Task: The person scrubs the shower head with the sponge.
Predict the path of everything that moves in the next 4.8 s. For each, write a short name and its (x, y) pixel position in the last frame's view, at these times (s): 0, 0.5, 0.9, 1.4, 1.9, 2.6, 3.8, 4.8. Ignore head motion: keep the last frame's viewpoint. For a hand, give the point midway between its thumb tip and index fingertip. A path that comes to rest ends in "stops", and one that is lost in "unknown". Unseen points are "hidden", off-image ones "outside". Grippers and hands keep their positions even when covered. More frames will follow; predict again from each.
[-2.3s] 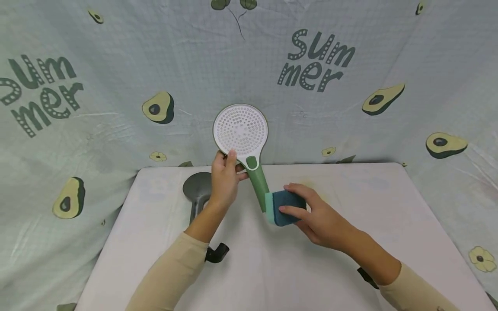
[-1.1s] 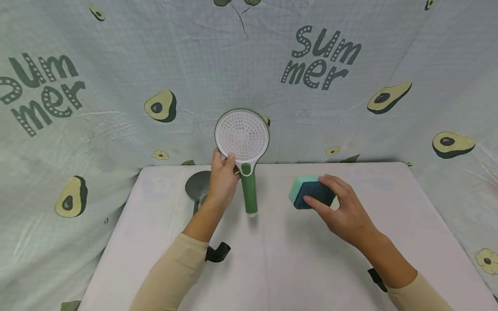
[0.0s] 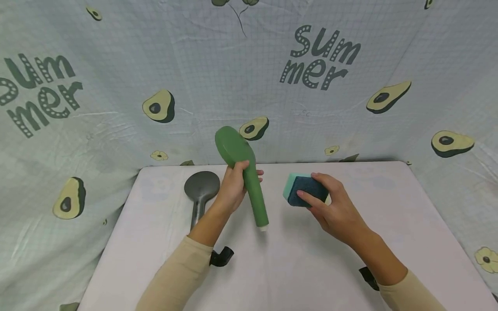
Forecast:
green shower head: (244, 162) (259, 167) (264, 167) (264, 157) (264, 163) (260, 163) (255, 159) (258, 157)
blue and mint sponge: (305, 190) (299, 189) (297, 162) (279, 171) (281, 184) (277, 190) (269, 223) (283, 182)
left hand: (245, 158) (250, 162) (256, 165) (254, 162) (254, 160) (247, 158) (245, 156) (243, 151)
right hand: (302, 200) (295, 198) (291, 172) (276, 183) (277, 192) (274, 200) (270, 231) (284, 183)

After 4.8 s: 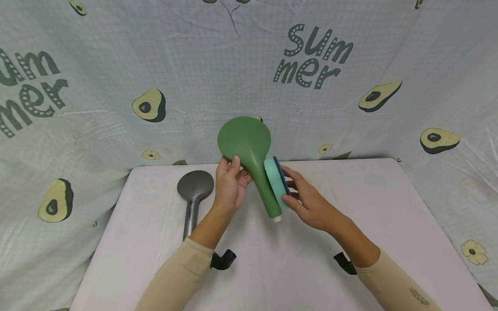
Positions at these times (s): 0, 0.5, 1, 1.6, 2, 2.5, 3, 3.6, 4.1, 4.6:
green shower head: (251, 156) (248, 155) (251, 158) (241, 156) (242, 158) (242, 155) (243, 156) (246, 162) (242, 161) (242, 165)
blue and mint sponge: (277, 181) (283, 202) (276, 175) (287, 212) (262, 216) (289, 204) (264, 221) (278, 219) (286, 212) (313, 195)
left hand: (236, 151) (233, 149) (236, 150) (228, 149) (228, 151) (227, 149) (227, 149) (228, 152) (225, 154) (229, 160)
right hand: (278, 183) (283, 202) (275, 181) (283, 220) (265, 230) (287, 209) (266, 228) (275, 228) (285, 220) (309, 204)

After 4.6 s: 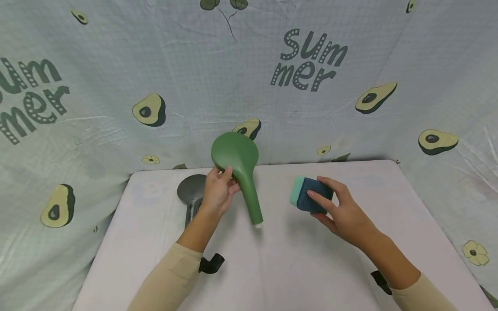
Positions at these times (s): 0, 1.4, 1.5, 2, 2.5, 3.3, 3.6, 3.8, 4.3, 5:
green shower head: (240, 166) (278, 193) (279, 194) (282, 197) (285, 195) (283, 197) (277, 197) stops
blue and mint sponge: (311, 195) (340, 189) (341, 190) (337, 193) (332, 196) (324, 195) (315, 193) (310, 193) (298, 194) (293, 200)
left hand: (228, 162) (262, 189) (263, 190) (268, 191) (267, 190) (258, 185) (248, 183) (235, 183) (199, 188) (182, 210)
right hand: (308, 204) (332, 196) (335, 197) (329, 199) (326, 203) (319, 203) (312, 201) (306, 202) (294, 204) (289, 209)

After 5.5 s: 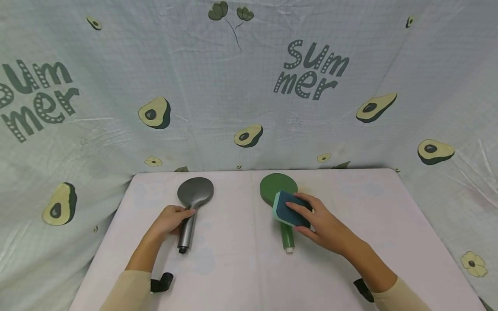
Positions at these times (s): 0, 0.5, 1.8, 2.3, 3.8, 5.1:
gray metallic shower head: (193, 205) (194, 206) (211, 180) (238, 175) (264, 182) (269, 159)
blue and mint sponge: (293, 210) (293, 211) (297, 190) (281, 178) (271, 162) (266, 180)
left hand: (189, 214) (192, 211) (211, 193) (238, 190) (266, 190) (265, 192)
right hand: (288, 218) (288, 219) (292, 199) (277, 189) (269, 172) (262, 188)

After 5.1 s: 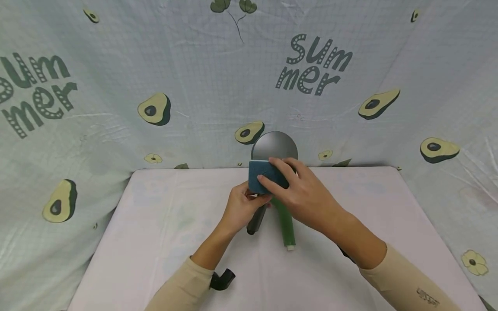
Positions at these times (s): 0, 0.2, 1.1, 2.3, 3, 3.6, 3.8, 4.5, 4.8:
gray metallic shower head: (272, 155) (266, 182) (263, 155) (253, 160) (262, 172) (257, 150) (262, 153) (268, 173) (266, 152)
blue and mint sponge: (268, 177) (270, 163) (272, 177) (273, 170) (291, 128) (269, 173) (267, 177) (280, 137) (263, 173)
left hand: (267, 188) (267, 189) (263, 185) (259, 179) (261, 191) (253, 181) (258, 182) (270, 190) (265, 187)
right hand: (265, 185) (266, 172) (266, 187) (268, 179) (289, 133) (266, 181) (264, 186) (274, 148) (260, 182)

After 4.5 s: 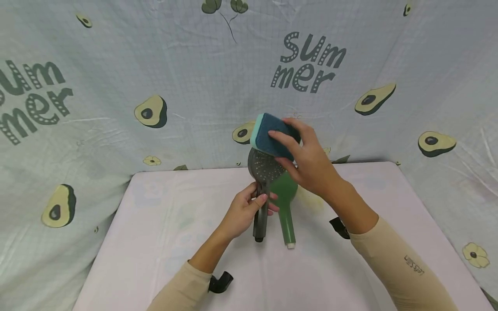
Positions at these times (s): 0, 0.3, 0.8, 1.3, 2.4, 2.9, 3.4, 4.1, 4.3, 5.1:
gray metallic shower head: (265, 173) (262, 152) (261, 178) (262, 173) (261, 173) (247, 155) (255, 171) (245, 162) (244, 159) (252, 173)
blue and mint sponge: (275, 136) (259, 173) (263, 155) (268, 145) (276, 135) (264, 171) (275, 140) (267, 164) (264, 176) (280, 138)
left hand: (266, 190) (261, 187) (259, 182) (262, 184) (260, 187) (257, 182) (258, 187) (255, 180) (254, 180) (253, 187)
right hand: (269, 148) (256, 182) (260, 161) (265, 154) (273, 147) (259, 182) (270, 148) (262, 174) (260, 184) (280, 143)

